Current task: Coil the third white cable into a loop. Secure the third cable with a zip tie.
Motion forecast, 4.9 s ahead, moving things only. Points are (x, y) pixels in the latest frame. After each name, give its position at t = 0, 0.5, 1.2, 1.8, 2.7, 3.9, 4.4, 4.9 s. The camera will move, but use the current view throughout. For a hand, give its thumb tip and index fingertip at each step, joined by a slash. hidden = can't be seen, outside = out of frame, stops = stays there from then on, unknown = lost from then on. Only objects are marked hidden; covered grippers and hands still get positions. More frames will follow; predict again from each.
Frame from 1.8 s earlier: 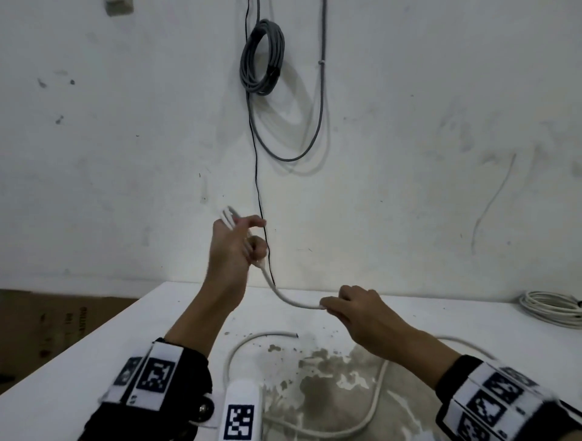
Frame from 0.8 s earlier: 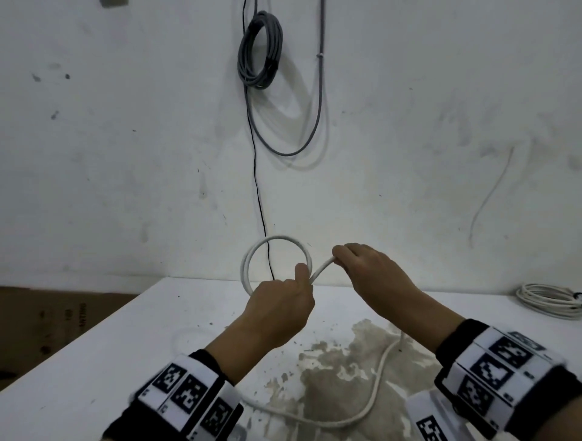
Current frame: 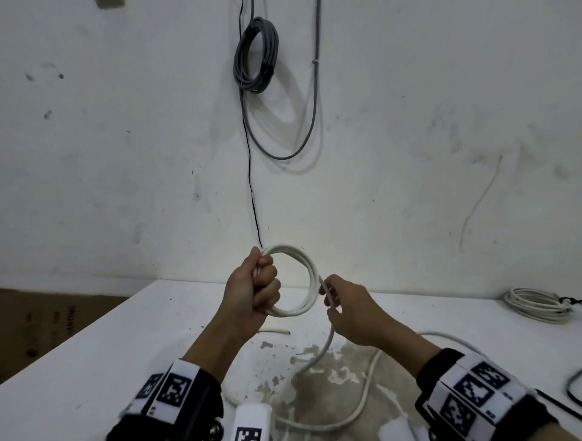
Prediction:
white cable: (289, 281) (273, 253) (293, 272) (338, 293) (357, 299) (485, 392) (459, 378) (425, 342)
black zip tie: (570, 387) (570, 387) (570, 387) (570, 387) (570, 387) (570, 387) (508, 353) (444, 318)
left hand: (256, 246)/(262, 265) (232, 225)/(244, 237) (262, 241)/(276, 253) (304, 262)/(331, 264) (328, 259)/(342, 276) (474, 338)/(483, 337) (451, 329)/(460, 324) (423, 301)/(429, 296)
right hand: (329, 304)/(319, 294) (307, 318)/(296, 306) (306, 310)/(322, 298) (364, 262)/(363, 279) (394, 282)/(378, 275) (551, 355)/(540, 353) (532, 342)/(513, 336) (443, 277)/(434, 272)

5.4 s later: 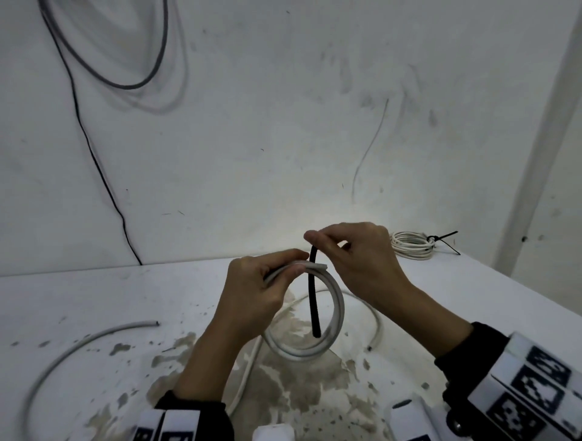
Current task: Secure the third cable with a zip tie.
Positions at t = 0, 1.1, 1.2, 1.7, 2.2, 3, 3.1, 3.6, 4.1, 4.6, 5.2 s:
white cable: (303, 310) (295, 292) (296, 291) (296, 292) (297, 294) (301, 296) (302, 296) (302, 297) (302, 298) (298, 298) (296, 313)
black zip tie: (313, 291) (308, 243) (309, 244) (301, 255) (302, 253) (305, 248) (306, 248) (306, 248) (296, 237) (292, 233) (304, 256)
left hand: (301, 265)/(309, 255) (270, 243)/(277, 232) (271, 242)/(278, 230) (274, 236)/(283, 227) (274, 238)/(286, 229) (283, 239)/(295, 230) (281, 239)/(291, 228) (281, 241)/(291, 228) (285, 244)/(295, 228) (292, 247)/(302, 230) (295, 259)/(306, 234)
right hand: (308, 230)/(309, 246) (298, 255)/(289, 256) (308, 236)/(294, 241) (304, 258)/(302, 269) (305, 254)/(308, 268) (313, 249)/(313, 266) (312, 248)/(314, 266) (314, 251)/(317, 267) (299, 239)/(300, 256) (297, 236)/(299, 257) (298, 229)/(295, 230)

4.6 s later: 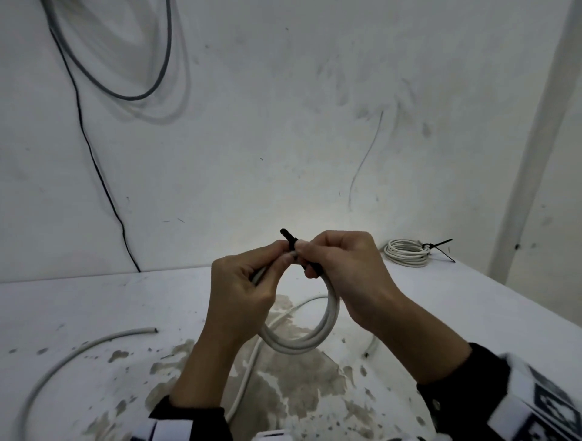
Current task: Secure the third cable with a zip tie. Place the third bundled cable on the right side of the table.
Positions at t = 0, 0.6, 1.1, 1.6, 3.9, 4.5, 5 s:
white cable: (296, 304) (294, 318) (287, 327) (297, 337) hidden (406, 246) (406, 246)
white cable: (244, 386) (244, 386) (244, 386) (244, 386) (244, 386) (244, 386) outside
black zip tie: (291, 241) (302, 263) (299, 253) (307, 258) hidden (425, 231) (425, 231)
left hand: (290, 254)/(300, 238) (293, 265)/(304, 241) (282, 264)/(300, 256) (299, 279)/(319, 276) unknown
right hand: (295, 244)/(297, 263) (296, 236)/(293, 238) (306, 217)/(303, 214) (314, 219)/(302, 216) unknown

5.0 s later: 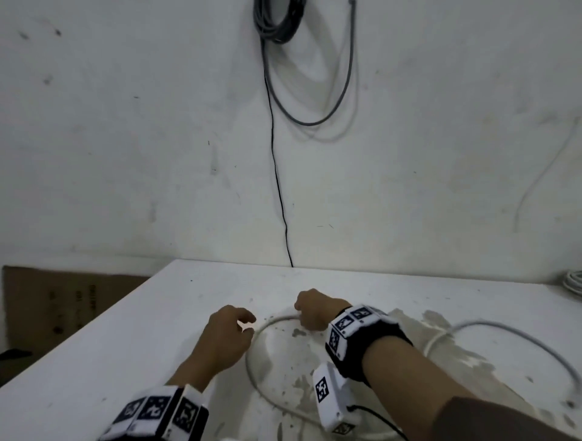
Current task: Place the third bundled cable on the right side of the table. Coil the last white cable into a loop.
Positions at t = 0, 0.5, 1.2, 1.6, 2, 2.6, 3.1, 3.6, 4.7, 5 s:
white cable: (305, 416) (348, 364) (450, 287) (391, 277) (364, 255) (407, 259) (409, 288) (407, 282) (301, 227) (313, 245)
left hand: (251, 327)/(256, 317) (270, 209)/(288, 221) (313, 156)/(355, 148) (303, 148)/(306, 120) (384, 263)/(391, 205) (370, 241)/(402, 277) (342, 244)/(365, 256) (338, 239)/(364, 253) (319, 202)/(323, 202) (353, 259)/(339, 255)
right hand: (305, 316)/(306, 315) (295, 268)/(306, 262) (393, 253)/(383, 262) (374, 313)/(348, 298) (402, 298)/(380, 291) (398, 252)/(372, 233) (411, 237)/(395, 232) (407, 234)/(394, 234) (366, 302)/(341, 289) (389, 286)/(364, 276)

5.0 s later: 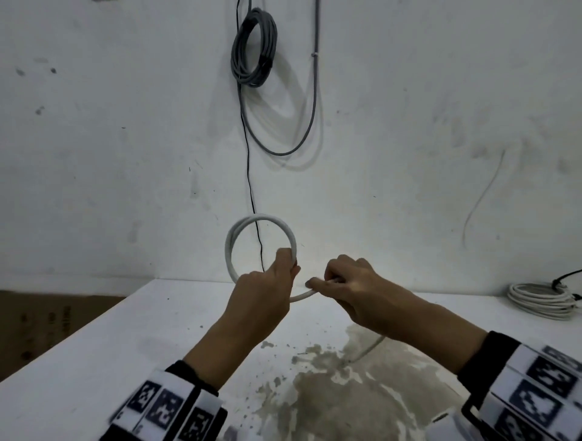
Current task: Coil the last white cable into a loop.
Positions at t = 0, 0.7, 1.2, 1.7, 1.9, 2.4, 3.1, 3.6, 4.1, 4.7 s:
white cable: (262, 256) (298, 289) (266, 264) (271, 265) (276, 266) (322, 317) (347, 346) (371, 348) (401, 320) (393, 322)
left hand: (301, 269)/(291, 267) (285, 251)/(282, 281) (232, 237)/(257, 239) (230, 234)/(239, 245) (236, 238)/(253, 247) (300, 247)/(337, 278) (318, 251)/(336, 311) (349, 244)/(369, 304) (375, 272)/(394, 276) (384, 269)/(393, 269)
right hand: (336, 293)/(314, 285) (351, 264)/(340, 256) (325, 303)/(301, 289) (304, 296)/(300, 290) (305, 299)/(302, 295) (326, 289)/(329, 262) (347, 300)/(342, 302) (369, 304)/(359, 299) (414, 274)/(407, 266) (408, 288)/(405, 281)

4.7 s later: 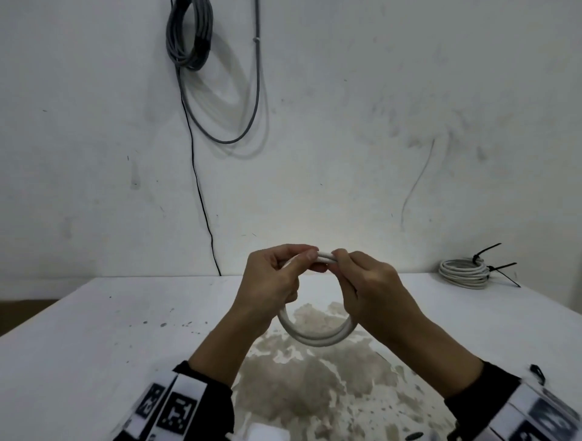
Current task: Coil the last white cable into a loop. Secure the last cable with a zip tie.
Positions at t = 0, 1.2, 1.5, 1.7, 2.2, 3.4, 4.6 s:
white cable: (317, 299) (343, 303) (392, 340) (403, 352) (361, 332) (335, 322) (331, 310)
black zip tie: (537, 373) (537, 373) (537, 373) (520, 371) (403, 307) (343, 296) (335, 263)
left hand: (309, 250)/(318, 250) (333, 264)/(340, 253) (391, 297)/(396, 289) (396, 306)/(406, 303) (355, 293)/(365, 288) (324, 277)/(335, 270) (318, 267)/(324, 260)
right hand: (330, 266)/(330, 261) (367, 273)/(356, 281) (493, 330)/(495, 326) (524, 367)/(543, 368) (382, 279)/(376, 272) (331, 286)/(320, 264) (335, 272)/(330, 275)

